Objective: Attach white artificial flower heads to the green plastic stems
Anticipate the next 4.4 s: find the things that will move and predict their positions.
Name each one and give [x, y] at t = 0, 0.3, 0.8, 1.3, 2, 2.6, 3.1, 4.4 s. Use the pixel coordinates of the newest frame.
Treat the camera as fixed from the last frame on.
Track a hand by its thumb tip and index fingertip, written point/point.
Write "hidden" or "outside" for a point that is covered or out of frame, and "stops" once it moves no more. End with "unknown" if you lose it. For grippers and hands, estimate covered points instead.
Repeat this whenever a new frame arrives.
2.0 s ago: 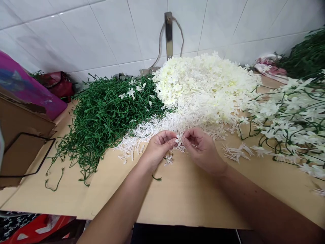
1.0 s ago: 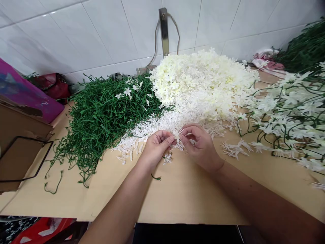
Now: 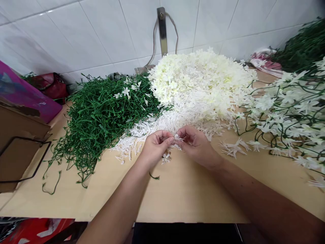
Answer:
left hand: [179, 138]/[172, 139] [176, 136]/[173, 138] [178, 138]/[173, 139] [177, 138]/[173, 139] [173, 136]/[171, 135] [169, 140]/[172, 140] [175, 144]/[175, 137] [171, 146]/[175, 144]
right hand: [175, 141]/[178, 137] [176, 140]/[180, 140] [174, 142]/[180, 142] [174, 142]/[178, 142] [177, 141]/[176, 139] [179, 145]/[178, 149] [182, 142]/[181, 146] [173, 147]/[176, 147]

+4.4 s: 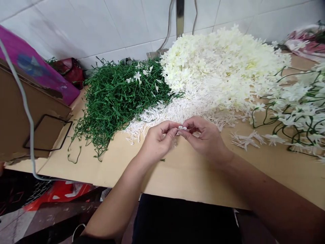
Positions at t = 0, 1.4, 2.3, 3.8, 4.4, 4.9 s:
white artificial flower head: [182, 128] [188, 127] [183, 127] [185, 127] [179, 128] [269, 99]
green plastic stem with white flower: [162, 160] [181, 123] [180, 128] [183, 130] [179, 131] [234, 102]
left hand: [178, 129]/[183, 129] [183, 125]/[179, 130] [182, 126]/[178, 131] [181, 127]/[181, 132] [179, 127]/[176, 133] [169, 117]/[173, 120]
right hand: [181, 132]/[183, 131] [187, 126]/[189, 127] [181, 126]/[184, 128] [181, 127]/[183, 126] [176, 126]/[181, 130] [266, 97]/[266, 96]

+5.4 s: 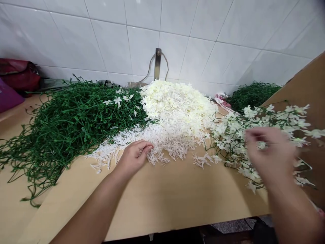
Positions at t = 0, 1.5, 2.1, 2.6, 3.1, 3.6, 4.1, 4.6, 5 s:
green forked plastic stem: hidden [145, 121] [143, 109] [149, 136] [156, 174] [150, 196] [151, 184] [150, 182] [151, 180]
left hand: [150, 147]/[153, 150] [127, 137]/[132, 138] [128, 137]/[134, 138] [145, 144]/[147, 138] [158, 159]/[158, 160] [159, 178]/[155, 183] [155, 166]/[155, 173] [154, 165]/[154, 171] [154, 121]/[153, 124]

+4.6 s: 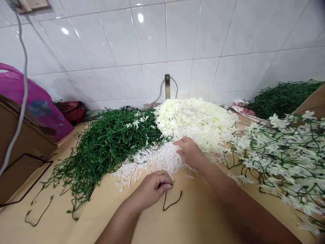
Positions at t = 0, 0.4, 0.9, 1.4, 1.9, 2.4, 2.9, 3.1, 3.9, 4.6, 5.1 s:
green forked plastic stem: [169, 205] [170, 202] [170, 202] [170, 202] [170, 202] [170, 202] [170, 202] [170, 202] [170, 202] [169, 201] [165, 178]
white artificial flower head: hidden hidden [162, 129] [168, 153] [167, 156] [167, 156] [167, 154] [167, 154] [167, 153] [183, 161] [175, 173]
left hand: [171, 185]/[172, 192] [169, 140]/[168, 142] [166, 132]/[166, 133] [171, 152]/[167, 152] [168, 154]/[167, 155] [166, 156]/[167, 154] [165, 155]/[166, 151] [165, 156]/[166, 152] [169, 154]/[166, 155] [169, 180]/[165, 182] [163, 175]/[162, 174]
right hand: [179, 149]/[175, 146] [181, 143]/[178, 145] [186, 138]/[185, 139] [177, 144]/[178, 141] [167, 153]/[171, 152] [166, 155]/[170, 155] [167, 154]/[169, 155] [169, 155]/[169, 156] [167, 153]/[170, 154] [180, 162]/[182, 162] [175, 176]/[177, 175]

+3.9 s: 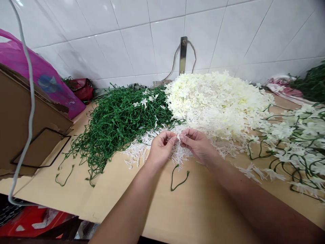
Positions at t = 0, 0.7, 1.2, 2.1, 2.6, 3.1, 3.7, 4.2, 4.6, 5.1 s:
green forked plastic stem: [177, 186] [177, 184] [173, 161] [174, 174] [173, 177] [175, 177] [178, 173] [178, 173] [177, 175] [180, 173]
white artificial flower head: [178, 137] [196, 147] [186, 158] [184, 161] [182, 164] [185, 162] [186, 159] [184, 161] [185, 160] [186, 159]
left hand: [180, 137]/[176, 139] [178, 164]/[173, 166] [172, 159]/[170, 158] [181, 164]/[178, 170] [179, 165]/[177, 169] [180, 163]/[180, 167] [180, 157]/[177, 164] [181, 159]/[176, 165] [183, 158]/[179, 166] [185, 157]/[181, 167]
right hand: [179, 137]/[181, 138] [194, 148]/[195, 149] [187, 163]/[189, 162] [183, 163]/[186, 164] [177, 165]/[182, 167] [179, 163]/[183, 164] [180, 161]/[183, 162] [177, 166]/[182, 165] [181, 163]/[184, 163] [184, 161]/[187, 161]

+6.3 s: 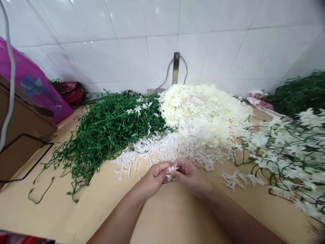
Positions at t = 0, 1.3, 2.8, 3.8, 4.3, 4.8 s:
green forked plastic stem: [169, 179] [160, 193] stops
white artificial flower head: [172, 171] [176, 181] stops
left hand: [176, 168]/[167, 178] [183, 131]/[183, 133] [177, 147]/[172, 151] [176, 148]/[171, 154] [178, 150]/[174, 157] [177, 149]/[173, 149]
right hand: [169, 172]/[175, 172] [193, 141]/[190, 142] [177, 150]/[179, 149] [177, 151]/[177, 145] [175, 151]/[176, 145] [176, 151]/[181, 149]

